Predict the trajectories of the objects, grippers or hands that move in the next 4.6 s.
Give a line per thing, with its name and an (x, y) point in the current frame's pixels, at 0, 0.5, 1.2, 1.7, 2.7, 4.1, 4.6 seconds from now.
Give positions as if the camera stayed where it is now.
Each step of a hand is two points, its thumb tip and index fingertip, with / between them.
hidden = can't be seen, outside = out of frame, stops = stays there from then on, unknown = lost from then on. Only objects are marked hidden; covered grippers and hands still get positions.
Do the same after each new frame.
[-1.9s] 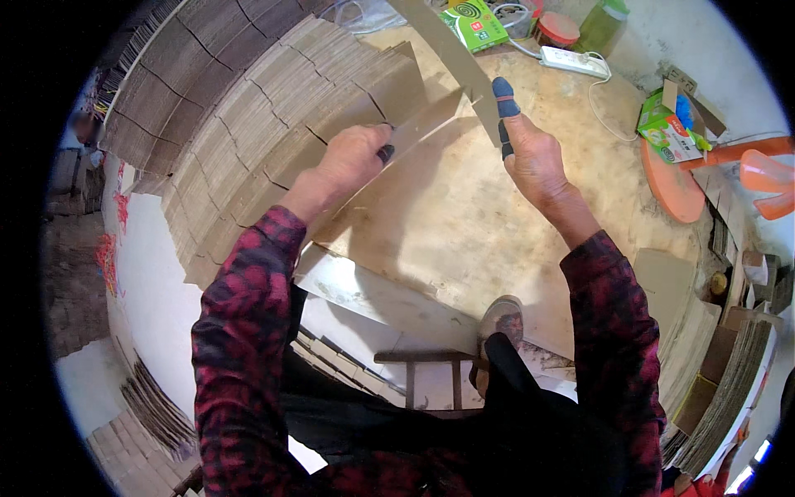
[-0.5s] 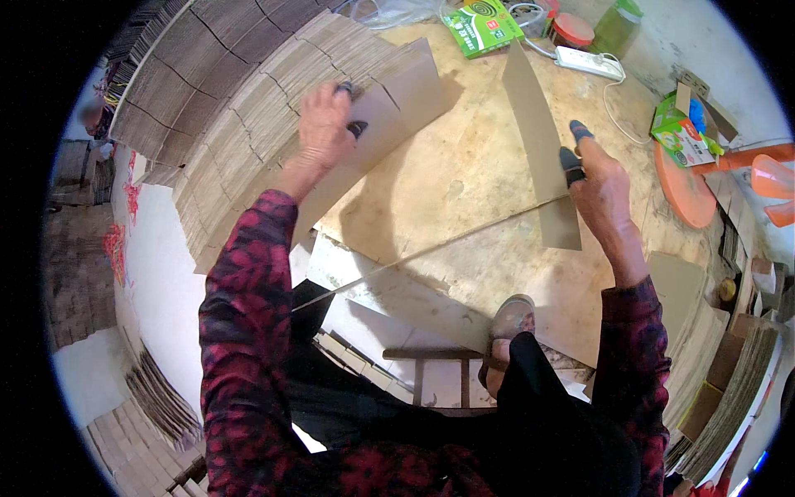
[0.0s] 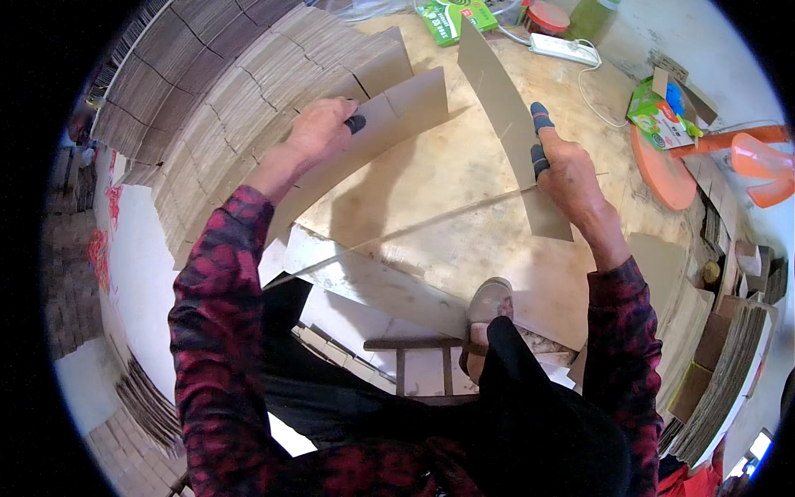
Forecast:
short slotted cardboard strip: (512, 124) (527, 116) (534, 140) (509, 178) (529, 153) (643, 187) hidden
long slotted cardboard strip: (404, 232) (458, 226) (461, 264) (422, 275) (484, 287) (562, 331) (480, 369)
long slotted cardboard strip: (335, 155) (408, 185) (469, 216) (414, 233) (455, 249) (508, 214) (460, 245)
long slotted cardboard strip: (379, 72) (379, 72) (379, 72) (332, 124) (403, 175) (453, 143) (432, 166)
short slotted cardboard strip: (656, 273) (656, 273) (656, 273) (656, 273) (656, 273) (642, 304) (606, 268)
left hand: (342, 125)/(347, 120) (416, 164)/(423, 153) (515, 173)/(518, 163) (320, 92)/(321, 83) (434, 146)/(445, 135) (388, 303)/(403, 287) (420, 309)/(430, 297)
right hand: (549, 162)/(538, 112) (565, 178)/(559, 121) (566, 214)/(565, 195) (531, 205)/(527, 156) (564, 210)/(554, 160) (642, 354)/(660, 342) (625, 323)/(663, 292)

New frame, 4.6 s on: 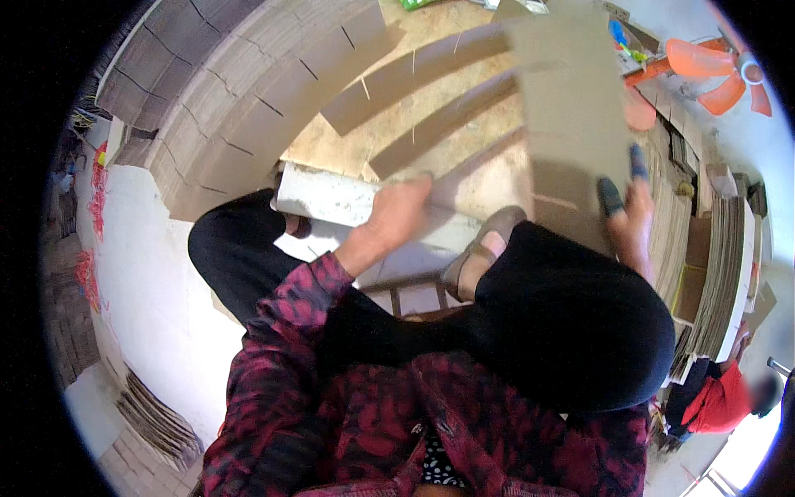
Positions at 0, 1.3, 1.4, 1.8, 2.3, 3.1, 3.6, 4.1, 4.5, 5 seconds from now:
short slotted cardboard strip: hidden (563, 63) (563, 63) (563, 63) (563, 63) (563, 63) (563, 63) (563, 63) (563, 63) (530, 87)
long slotted cardboard strip: (478, 168) (541, 124) (536, 118) (536, 118) (536, 118) (536, 118) (536, 118) (536, 118) (536, 118) (514, 166)
long slotted cardboard strip: (445, 122) (513, 87) (513, 87) (410, 151) (489, 93) (489, 96) (489, 96) (489, 96) (489, 96) (417, 130)
long slotted cardboard strip: (416, 71) (361, 102) (361, 102) (361, 102) (361, 102) (439, 67) (434, 61) (488, 63) (488, 63) (383, 105)
short slotted cardboard strip: (571, 124) (435, 111) (438, 107) (434, 103) (425, 109) (418, 117) (407, 130) (420, 128) (424, 135) (343, 182)
short slotted cardboard strip: hidden (626, 202) (626, 202) (626, 202) (626, 202) (626, 202) (626, 202) (626, 202) (621, 218) (645, 142)
left hand: (415, 201)/(423, 187) (428, 193)/(429, 167) (406, 165)/(401, 146) (376, 152)/(382, 144) (391, 138)/(390, 117) (345, 125)/(350, 111) (349, 117)/(354, 103) (368, 102)/(364, 75) (459, 163)/(458, 153) (383, 200)/(385, 191)
right hand: (605, 180)/(631, 148) (488, 133)/(479, 84) (489, 132)/(479, 81) (495, 136)/(473, 76) (486, 146)/(464, 95) (479, 158)/(458, 120) (445, 163)/(443, 154) (443, 167)/(441, 160) (624, 243)/(644, 234) (647, 215)/(659, 201)

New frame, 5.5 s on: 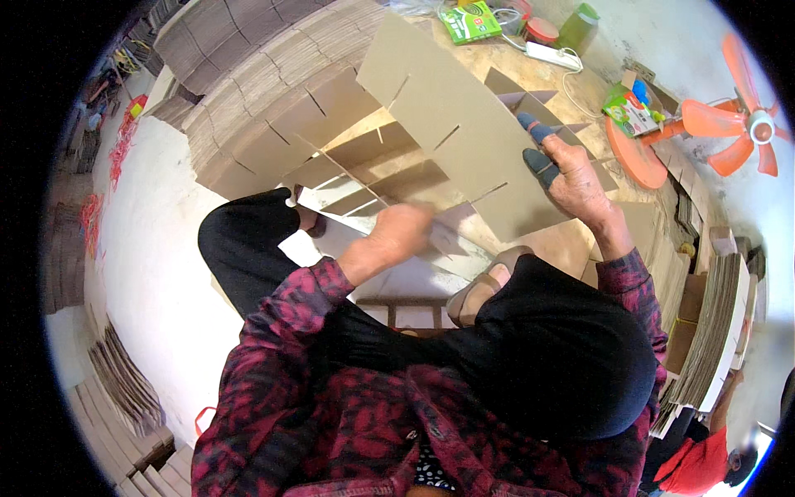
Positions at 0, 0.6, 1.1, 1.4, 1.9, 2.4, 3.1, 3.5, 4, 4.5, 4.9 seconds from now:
short slotted cardboard strip: (547, 124) (532, 118) (532, 118) (532, 118) (588, 142) (588, 156) (542, 107) (542, 116) (548, 132) (554, 153) hidden
long slotted cardboard strip: (453, 217) (451, 217) (459, 234) (461, 225) (527, 200) (562, 203) (493, 210) (494, 201) (508, 198) (542, 218) (549, 213)
long slotted cardboard strip: (410, 180) (411, 187) (411, 187) (411, 187) (450, 159) (469, 158) (424, 174) (425, 170) (438, 167) (457, 160) (462, 158)
long slotted cardboard strip: (375, 145) (369, 153) (369, 153) (369, 153) (422, 115) (442, 117) (392, 133) (391, 133) (406, 123) (419, 122) (415, 124)
short slotted cardboard strip: (366, 189) (358, 190) (358, 190) (358, 190) (340, 185) (359, 205) (350, 197) (348, 192) (346, 196) (326, 207) (336, 202)
short slotted cardboard strip: (460, 130) (436, 129) (433, 153) (427, 162) (397, 186) (395, 184) (394, 165) (398, 164) (390, 170) (369, 178) (377, 170)
short slotted cardboard strip: (640, 230) (640, 230) (640, 230) (640, 230) (640, 230) (695, 256) (507, 118) (490, 123) (454, 161) (429, 170) (426, 147)
short slotted cardboard strip: hidden hidden hidden hidden hidden (650, 222) (650, 222) (650, 222) (650, 222) (665, 268) (607, 145)
left hand: (417, 229)/(419, 222) (421, 230)/(423, 220) (423, 243)/(424, 232) (419, 243)/(422, 230) (371, 235)/(377, 219) (430, 224)/(432, 216) (450, 220)/(453, 212) (460, 218)/(463, 207) (434, 221)/(440, 212) (408, 231)/(414, 223) (455, 200)/(467, 185)
right hand: (534, 161)/(525, 125) (520, 157)/(497, 124) (507, 176)/(482, 146) (487, 192)/(464, 165) (566, 246)/(589, 223) (662, 308)/(671, 305) (562, 180)/(553, 138) (550, 180)/(527, 139) (535, 217)/(542, 184) (652, 305)/(657, 308) (614, 225)/(620, 201)

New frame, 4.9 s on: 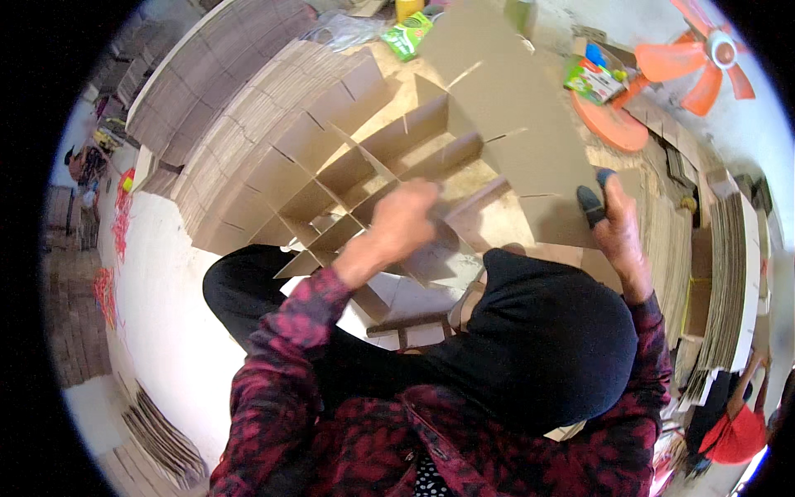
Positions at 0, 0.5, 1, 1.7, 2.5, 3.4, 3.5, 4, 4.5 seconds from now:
long slotted cardboard strip: (416, 174) (403, 185) (403, 185) (403, 185) (403, 185) hidden hidden hidden hidden
short slotted cardboard strip: (522, 118) (458, 91) (449, 94) (450, 119) (402, 125) hidden hidden hidden hidden
interlocked cardboard divider grid: hidden hidden hidden hidden hidden (461, 239) (453, 240) (359, 65) (204, 351)
short slotted cardboard strip: (600, 245) (600, 245) (600, 245) (600, 245) (600, 245) (600, 245) (600, 245) (600, 245) (633, 217)
left hand: (422, 216)/(432, 199) (457, 218)/(457, 209) (458, 217)/(458, 209) (458, 226)/(457, 217) (456, 221)/(455, 216) (368, 257)/(383, 232) (380, 253)/(396, 238) (216, 204)/(218, 188) (206, 385)/(198, 381)
right hand: (590, 200)/(589, 173) (542, 138)/(525, 103) (537, 126)/(516, 99) (533, 152)/(508, 121) (501, 188)/(494, 183) (437, 248)/(437, 237) (477, 273)/(476, 258) (610, 312)/(626, 292) (640, 293)/(651, 278)

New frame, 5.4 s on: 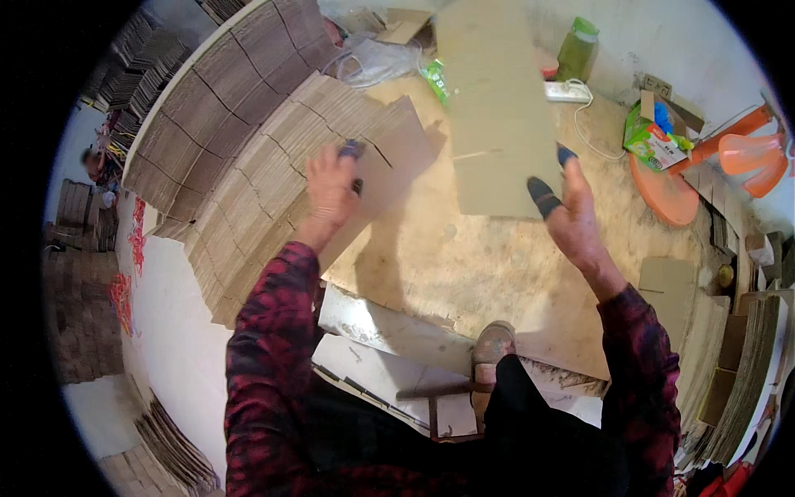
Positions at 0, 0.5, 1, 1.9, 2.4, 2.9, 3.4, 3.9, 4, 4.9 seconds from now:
short slotted cardboard strip: (497, 106) (434, 124) (478, 140) (507, 177) (495, 166) (547, 184) (527, 203) (518, 222) (515, 217) (523, 210)
long slotted cardboard strip: (335, 211) (351, 215) (399, 246) (417, 284) (442, 276) (477, 286) (462, 320) (433, 329) (436, 331) (454, 332)
long slotted cardboard strip: hidden hidden (324, 227) (338, 191) (400, 257) (436, 249) (448, 262) (417, 287) (416, 285) (440, 300)
long slotted cardboard strip: hidden hidden hidden hidden (325, 236) (325, 236) (325, 236) (329, 217) (333, 186) (354, 210)
left hand: (350, 173)/(343, 156) (367, 181)/(365, 176) (449, 218)/(464, 202) (336, 177)/(331, 165) (417, 234)/(424, 221) (466, 233)/(475, 220) (508, 233)/(498, 220) (349, 169)/(338, 152) (333, 159)/(321, 151) (360, 192)/(363, 183)
right hand: (535, 183)/(545, 146) (487, 203)/(491, 133) (522, 242)/(522, 182) (531, 215)/(530, 185) (540, 226)/(530, 194) (580, 242)/(574, 206) (564, 271)/(554, 229) (540, 249)/(533, 201) (533, 246)/(523, 196) (553, 244)/(546, 187)

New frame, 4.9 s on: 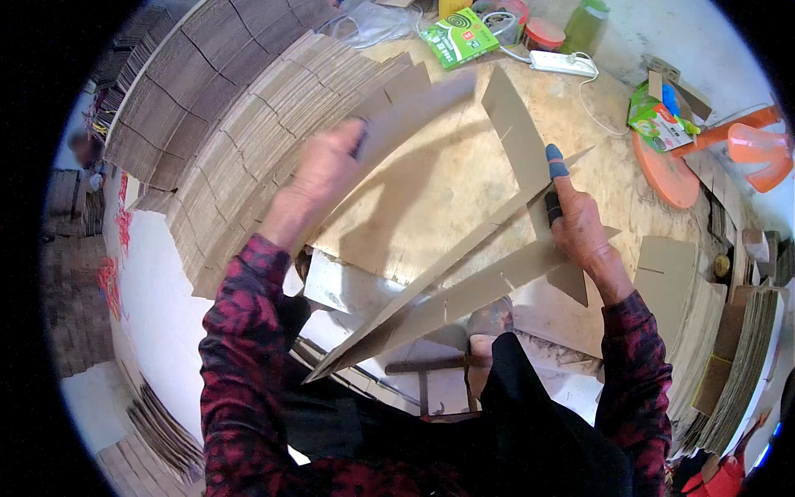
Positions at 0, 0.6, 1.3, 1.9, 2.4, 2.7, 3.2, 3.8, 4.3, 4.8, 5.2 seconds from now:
short slotted cardboard strip: (532, 174) (542, 162) (534, 183) (618, 147) stops
long slotted cardboard strip: (453, 302) (480, 298) (470, 306) (540, 262) (537, 268) (544, 263) (499, 292) (479, 309) (482, 307) (467, 307) (467, 307)
long slotted cardboard strip: (441, 265) (463, 260) (422, 305) (506, 204) (494, 208) (495, 205) (452, 223) (426, 235) (426, 235) (433, 257) (427, 238)
long slotted cardboard strip: (348, 162) (392, 183) (408, 189) (467, 149) (453, 156) (453, 155) (414, 166) (380, 179) (380, 179) (380, 179) (382, 163)
short slotted cardboard strip: (665, 286) (665, 286) (665, 286) (665, 286) (676, 296) (708, 274) (601, 166) (494, 216) (468, 213) (465, 207) (466, 206)
short slotted cardboard strip: hidden hidden hidden hidden hidden (677, 290) (538, 225) (568, 269) stops
left hand: (354, 147)/(357, 138) (426, 161)/(431, 154) (464, 257)/(491, 237) (421, 334)/(411, 292) (439, 300)/(439, 295) (447, 299)/(446, 293) (453, 293)/(454, 288) (460, 289)/(459, 285) (462, 298)/(466, 287) (412, 257)/(422, 240) (376, 179)/(368, 157)
right hand: (560, 213)/(557, 152) (572, 228)/(568, 159) (561, 208)/(545, 177) (660, 320)/(674, 293) (665, 365)/(682, 348) (678, 349)/(682, 345) (634, 215)/(628, 204) (567, 285)/(582, 230) (548, 287)/(543, 236) (543, 299)/(537, 239) (544, 305)/(545, 252)

